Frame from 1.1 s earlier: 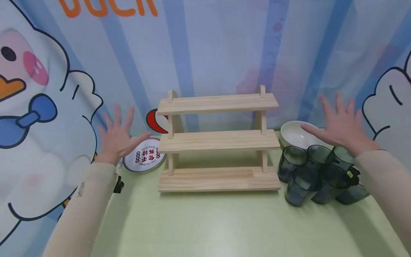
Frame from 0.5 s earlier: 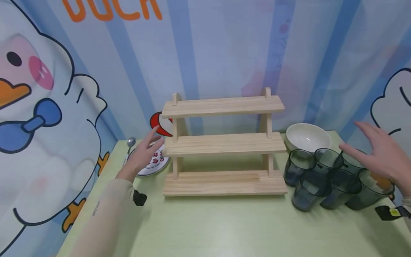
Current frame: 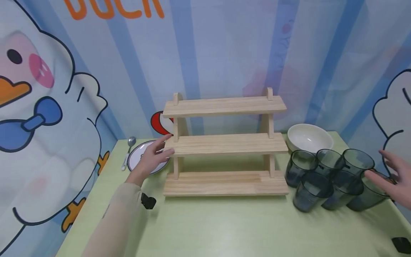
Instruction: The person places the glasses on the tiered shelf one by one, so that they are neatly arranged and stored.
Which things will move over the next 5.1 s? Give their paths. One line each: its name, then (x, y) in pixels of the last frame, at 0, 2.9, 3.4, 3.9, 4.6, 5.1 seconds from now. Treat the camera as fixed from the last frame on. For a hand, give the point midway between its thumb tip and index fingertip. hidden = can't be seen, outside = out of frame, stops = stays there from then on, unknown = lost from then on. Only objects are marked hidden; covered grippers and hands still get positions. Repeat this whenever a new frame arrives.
smoky blue drinking glass: (371, 192) hidden (292, 132) (255, 115) (229, 95) (221, 93)

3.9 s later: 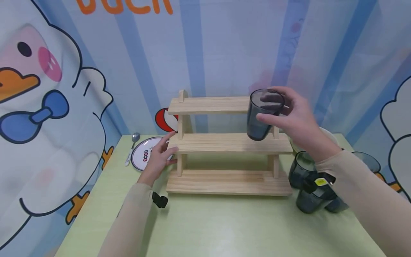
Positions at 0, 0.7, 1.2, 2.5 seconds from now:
smoky blue drinking glass: (263, 114) (237, 94) (228, 92) (216, 87)
right hand: (258, 104) (233, 85) (225, 83) (217, 77)

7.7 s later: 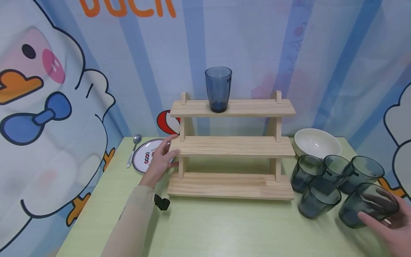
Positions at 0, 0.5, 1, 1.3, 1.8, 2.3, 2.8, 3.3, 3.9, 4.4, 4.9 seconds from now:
smoky blue drinking glass: (367, 206) (371, 188) (376, 167) (353, 151) (320, 119) (285, 106) (266, 93) (259, 88) (256, 89) stops

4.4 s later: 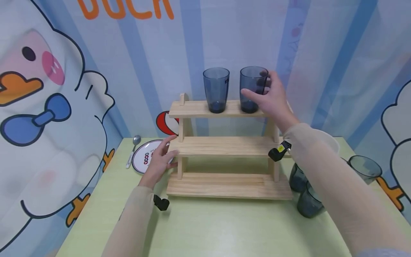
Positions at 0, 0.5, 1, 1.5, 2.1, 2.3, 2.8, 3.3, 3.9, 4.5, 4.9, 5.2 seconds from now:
right hand: (248, 84) (248, 85) (262, 88) (288, 102) (312, 139) (314, 152) (308, 177) (310, 180) (308, 184) stops

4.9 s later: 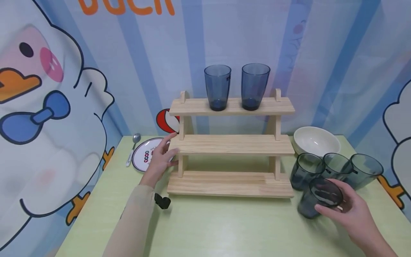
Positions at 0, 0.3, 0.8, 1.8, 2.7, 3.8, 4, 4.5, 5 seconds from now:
smoky blue drinking glass: (319, 198) (320, 197) (316, 192) (278, 160) (247, 138) (222, 130) (220, 130) stops
right hand: (310, 185) (310, 184) (307, 178) (272, 149) (243, 129) (219, 120) (217, 119) stops

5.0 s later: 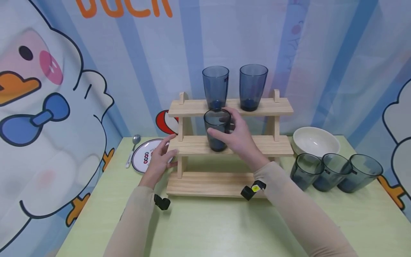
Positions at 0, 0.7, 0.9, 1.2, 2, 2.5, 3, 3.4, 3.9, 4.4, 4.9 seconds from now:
right hand: (215, 118) (227, 125) (233, 129) (245, 135) (299, 144) (339, 149) (357, 152) (359, 157) (348, 162) (347, 163) (351, 167)

